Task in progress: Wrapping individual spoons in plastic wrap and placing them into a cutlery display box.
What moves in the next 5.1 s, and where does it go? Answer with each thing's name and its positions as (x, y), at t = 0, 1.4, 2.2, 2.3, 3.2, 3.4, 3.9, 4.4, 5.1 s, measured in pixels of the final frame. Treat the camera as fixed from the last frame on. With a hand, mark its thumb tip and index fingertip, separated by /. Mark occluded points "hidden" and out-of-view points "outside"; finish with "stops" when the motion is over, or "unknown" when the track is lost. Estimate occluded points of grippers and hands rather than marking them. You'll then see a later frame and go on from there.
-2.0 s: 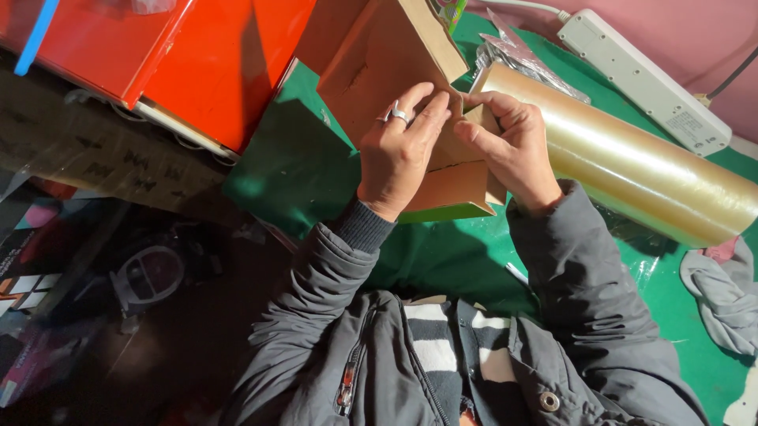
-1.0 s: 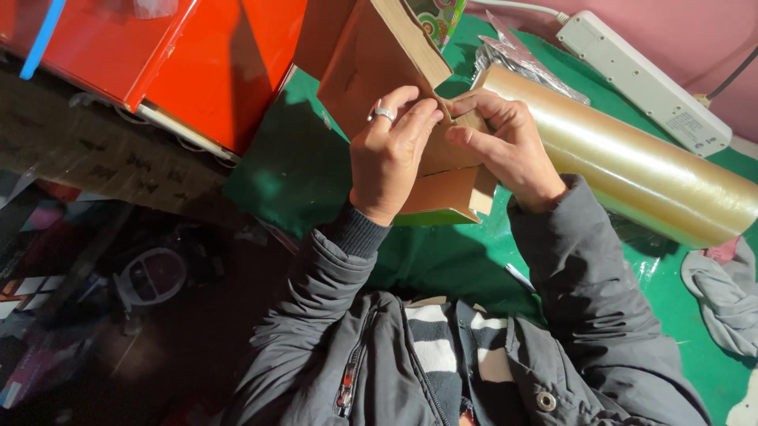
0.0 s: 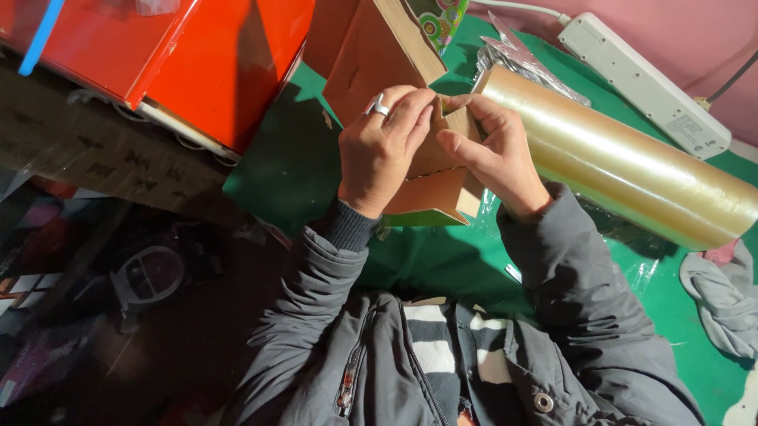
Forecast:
green cardboard cutlery display box: (393, 101) (405, 114) (395, 120) (395, 120) (389, 124) (386, 126) stops
left hand: (426, 108)/(427, 91) (345, 146)/(336, 125) (339, 155)/(340, 152) (338, 155)/(339, 151) (334, 160)/(328, 145) (340, 162)/(338, 152) stops
right hand: (443, 138)/(441, 112) (477, 137)/(470, 104) (457, 126)/(467, 95) (455, 127)/(476, 95) (460, 123)/(474, 119) (460, 126)/(470, 120) (453, 129)/(466, 120) (461, 125)/(467, 122) (471, 125)/(468, 124)

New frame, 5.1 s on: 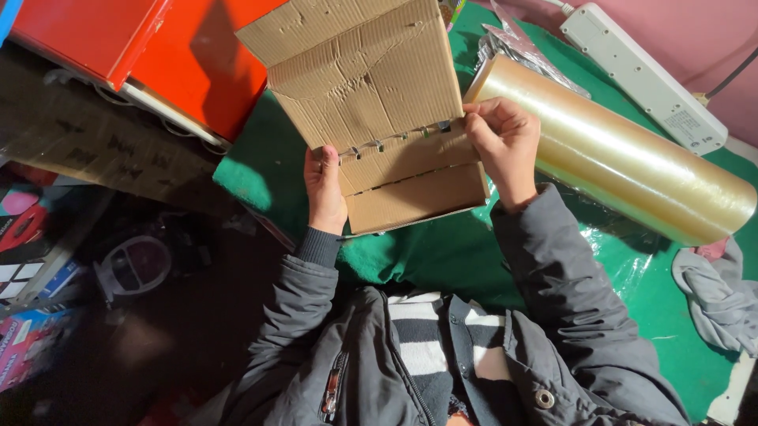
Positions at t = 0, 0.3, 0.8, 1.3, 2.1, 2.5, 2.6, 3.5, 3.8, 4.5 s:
green cardboard cutlery display box: (379, 117) (379, 118) (379, 117) (381, 117) (384, 118) (384, 117) (385, 117) (396, 121) (404, 118) (370, 118)
left hand: (329, 151)/(330, 144) (329, 152)/(331, 143) (329, 152)/(331, 148) (330, 153)/(330, 141) (331, 154)/(331, 141) (334, 156)/(334, 145) (334, 155)/(333, 144) (347, 135)/(345, 127) (368, 147)/(327, 117) (410, 143)/(354, 115)
right hand: (472, 117)/(468, 115) (470, 116)/(468, 115) (468, 117)/(464, 116) (470, 120)/(464, 119) (471, 122)/(465, 125) (462, 125)/(470, 125) (462, 125)/(471, 125) (468, 122)/(467, 134) (472, 119)/(467, 130) (434, 144)/(389, 112)

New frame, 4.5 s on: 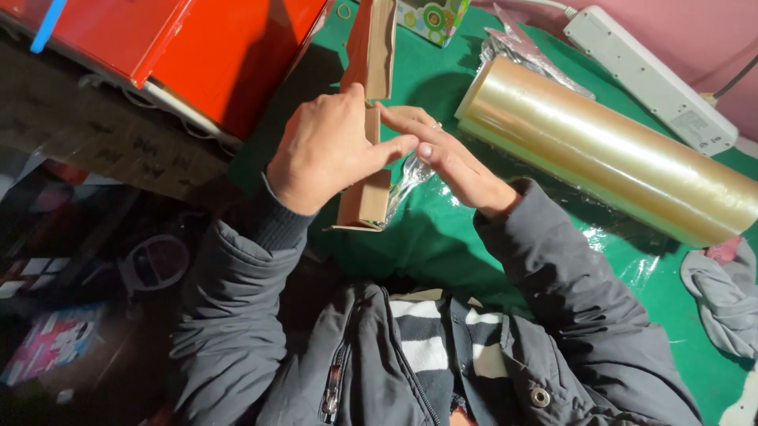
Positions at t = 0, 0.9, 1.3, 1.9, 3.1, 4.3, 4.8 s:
green cardboard cutlery display box: (370, 118) (313, 117) (313, 117) (311, 114) (348, 131) (350, 127) (338, 122)
steel spoon with ornate handle: hidden (343, 123) (345, 123) (343, 118) (398, 142) (386, 134) (383, 133)
thin strip of clear plastic: hidden hidden hidden hidden (455, 179) (415, 152) (413, 148)
left hand: (407, 143)/(354, 115) (276, 70)/(248, 87) (265, 87)/(262, 94) (262, 91)/(254, 89) (268, 118)/(277, 114) (304, 128)/(296, 109) (393, 218)/(386, 199)
right hand: (429, 143)/(387, 112) (408, 157)/(384, 129) (412, 153)/(389, 131) (416, 149)/(395, 133) (511, 200)/(506, 193) (442, 159)/(426, 153) (440, 143)/(415, 117)

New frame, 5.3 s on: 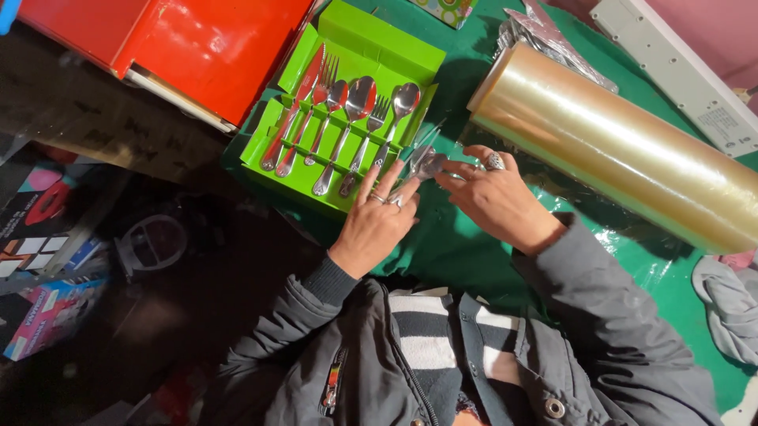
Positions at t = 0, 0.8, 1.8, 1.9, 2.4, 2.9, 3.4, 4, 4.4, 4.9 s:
left hand: (411, 216)/(408, 201) (319, 149)/(313, 138) (372, 187)/(359, 181) (372, 187)/(359, 181) (374, 187)/(361, 180) (375, 187)/(361, 180) (375, 188)/(360, 176) (379, 187)/(377, 165) (379, 187)/(370, 158) (375, 186)/(368, 163)
right hand: (456, 196)/(439, 178) (509, 232)/(503, 196) (407, 99)/(410, 67) (411, 95)/(412, 73) (412, 77)/(422, 79) (407, 86)/(422, 85) (413, 78)/(425, 81) (409, 81)/(424, 80) (408, 90)/(420, 77) (415, 75)/(425, 69)

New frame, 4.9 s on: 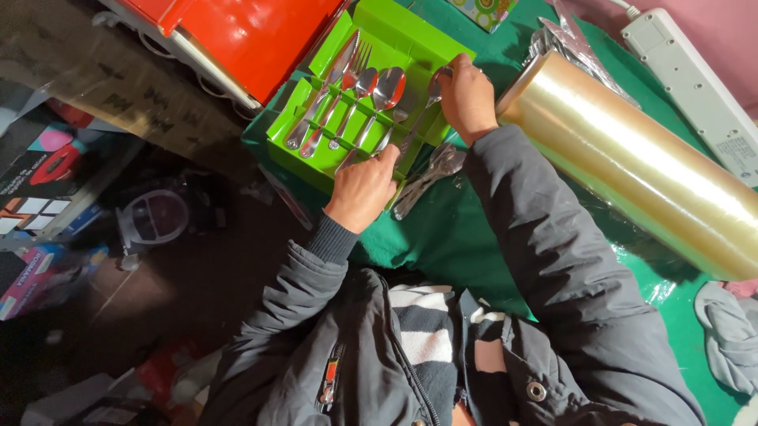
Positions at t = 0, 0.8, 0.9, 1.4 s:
steel spoon with ornate handle: (423, 115) (437, 95) (440, 90) (437, 133)
right hand: (442, 75)/(453, 70) (461, 43)/(471, 34) (461, 37)/(473, 29) (462, 71)/(463, 68)

